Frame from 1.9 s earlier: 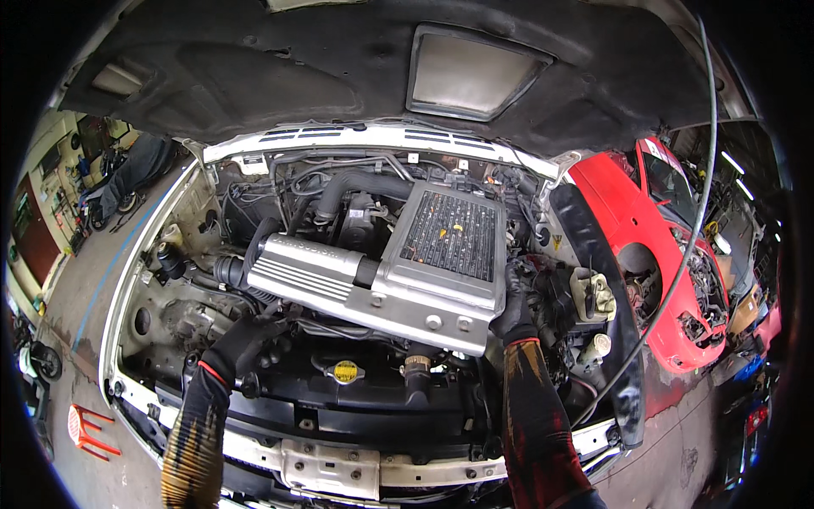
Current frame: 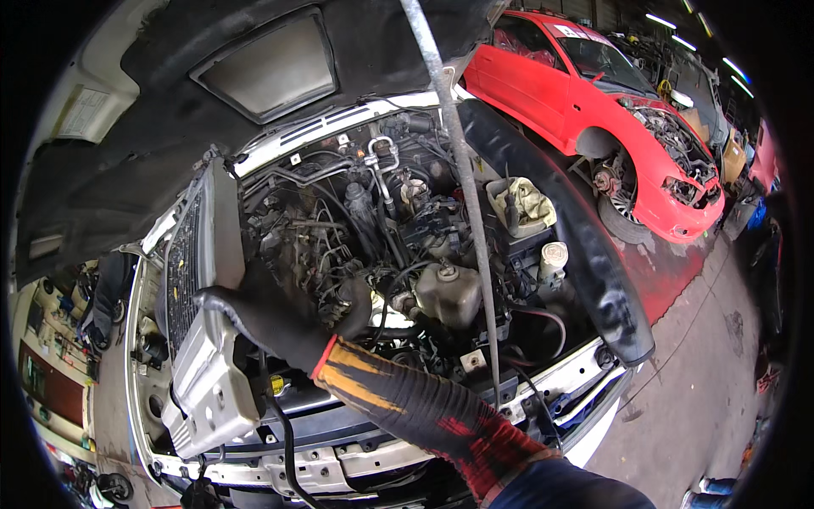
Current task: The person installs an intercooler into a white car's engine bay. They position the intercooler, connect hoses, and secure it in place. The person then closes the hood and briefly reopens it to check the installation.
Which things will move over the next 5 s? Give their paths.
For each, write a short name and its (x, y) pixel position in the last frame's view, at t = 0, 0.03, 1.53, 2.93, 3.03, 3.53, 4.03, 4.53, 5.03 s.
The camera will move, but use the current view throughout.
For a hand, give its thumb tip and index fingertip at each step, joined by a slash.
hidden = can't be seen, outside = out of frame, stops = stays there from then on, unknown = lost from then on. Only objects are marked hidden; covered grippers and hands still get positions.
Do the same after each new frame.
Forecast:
silver intercooler with ribbed cover and black hose: (206, 305) (206, 305) (162, 290) (263, 339) (266, 331) (256, 313) stops
left hand: (197, 485)/(201, 477) (196, 487)/(201, 479) (111, 432)/(129, 441) (234, 483)/(232, 478) (238, 481)/(239, 477) (243, 476)/(226, 472) outside outside outside
right hand: (208, 295)/(226, 268) (205, 298)/(225, 269) (277, 163)/(266, 181) (379, 284)/(368, 282) (375, 278)/(362, 276) (398, 333)/(393, 305) (537, 493)/(547, 444) outside outside

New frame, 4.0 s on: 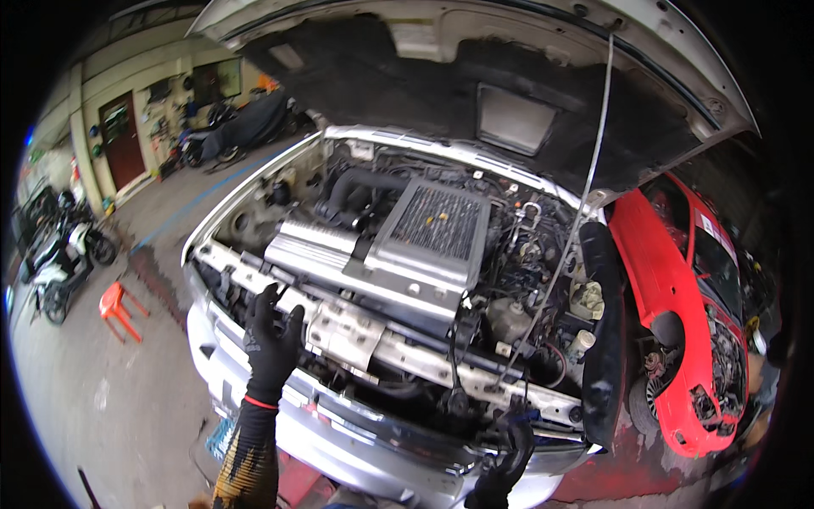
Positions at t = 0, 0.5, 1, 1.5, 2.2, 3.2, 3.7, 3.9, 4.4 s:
left hand: (297, 314)/(276, 290) outside outside unknown
right hand: (487, 452)/(514, 424) outside outside outside (111, 401)/(122, 397) (183, 243)/(185, 237) (229, 208)/(228, 203) (230, 217)/(228, 211) (226, 212)/(222, 209)

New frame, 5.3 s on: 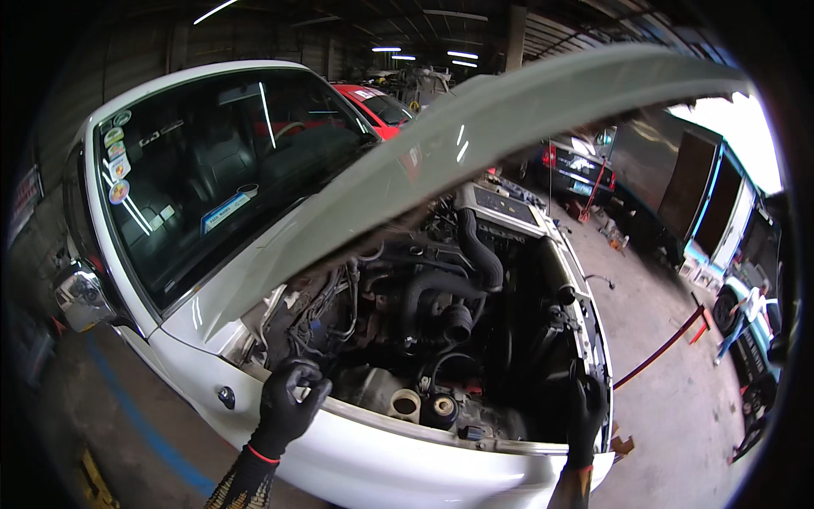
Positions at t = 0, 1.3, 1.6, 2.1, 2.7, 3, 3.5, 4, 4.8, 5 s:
left hand: (327, 385)/(315, 380) (336, 379)/(319, 380) (337, 374)/(317, 370) (336, 374)/(319, 381) (314, 372)/(300, 380) (326, 363)/(314, 358) (423, 245)/(414, 238) (430, 236)/(415, 215) (426, 238)/(422, 224) (424, 226)/(414, 205)
right hand: (575, 389)/(582, 377) (521, 358)/(520, 341) (550, 338)/(552, 321) (546, 350)/(544, 347) (565, 344)/(561, 337) (547, 352)/(547, 343) (571, 353)/(577, 340) (580, 367)/(586, 355) (588, 371)/(593, 357) (589, 369)/(594, 355)

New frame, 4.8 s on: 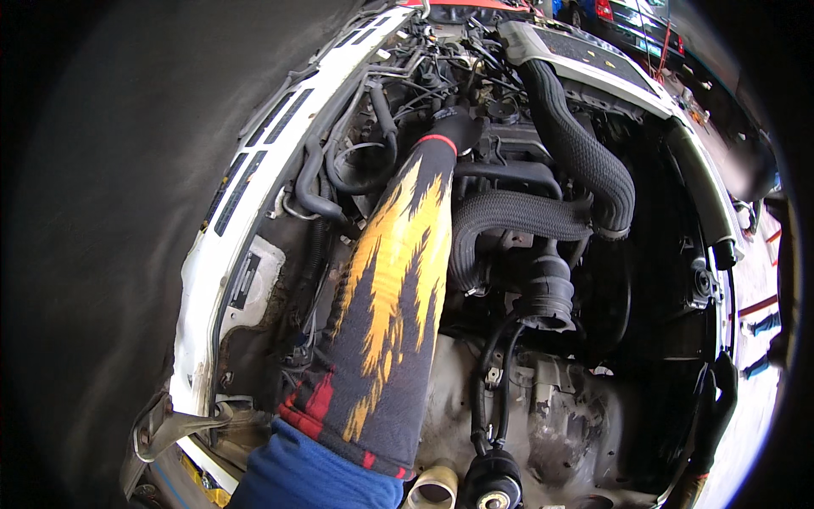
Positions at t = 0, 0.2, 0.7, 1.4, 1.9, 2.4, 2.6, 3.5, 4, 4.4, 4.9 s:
left hand: (477, 118)/(465, 97) (466, 101)/(441, 70) (469, 122)/(457, 103) (482, 76)/(476, 81) (464, 80)/(466, 78) (437, 81)/(438, 88) (458, 121)/(454, 131) (456, 110)/(449, 102) (440, 112)/(429, 104) (462, 121)/(456, 98) (445, 111)/(428, 75)

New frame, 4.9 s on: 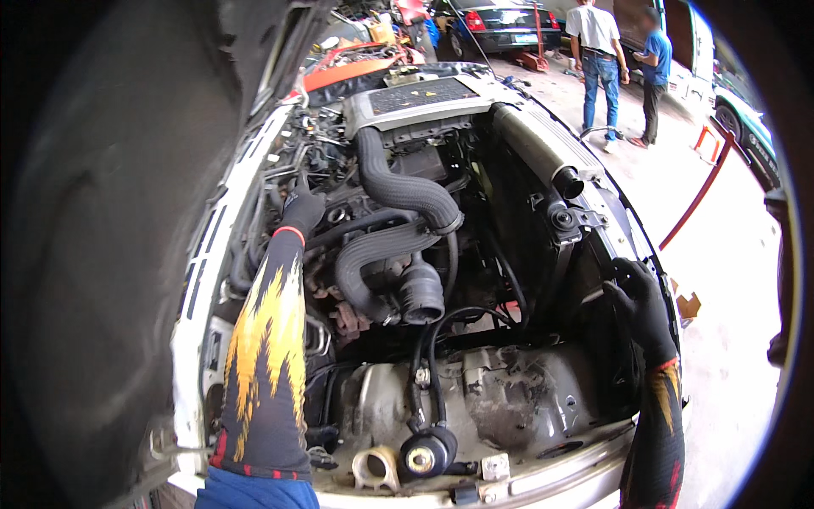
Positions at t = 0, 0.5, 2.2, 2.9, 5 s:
left hand: (320, 192)/(302, 169) outside/(440, 473) (332, 188)/(332, 182) (297, 218)/(293, 208) (288, 244)/(279, 236)
right hand: (612, 287)/(617, 265) (691, 288)/(712, 266) (613, 453)/(641, 425) stops

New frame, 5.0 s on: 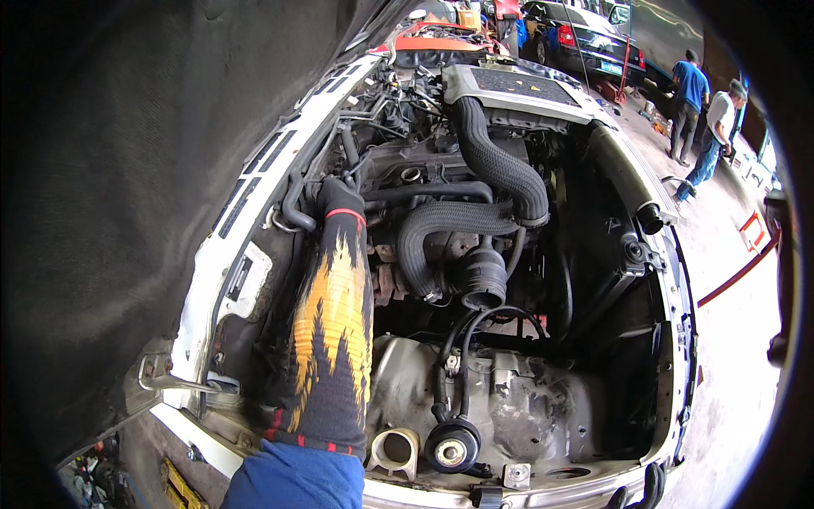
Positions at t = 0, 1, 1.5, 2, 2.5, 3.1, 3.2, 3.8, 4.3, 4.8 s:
left hand: (347, 190)/(338, 179) (354, 178)/(340, 196) (399, 158)/(394, 154) (418, 145)/(414, 145) (363, 218)/(360, 209) (383, 182)/(389, 177) (386, 176)/(389, 169) (390, 175)/(392, 168) (520, 445)/(557, 381) outside
right hand: (627, 485)/(655, 467) (627, 483)/(653, 466) (624, 484)/(651, 467) (621, 481)/(643, 463) (619, 489)/(645, 466) (619, 487)/(644, 467) (618, 488)/(643, 467) (620, 485)/(644, 466) (628, 489)/(654, 470) outside

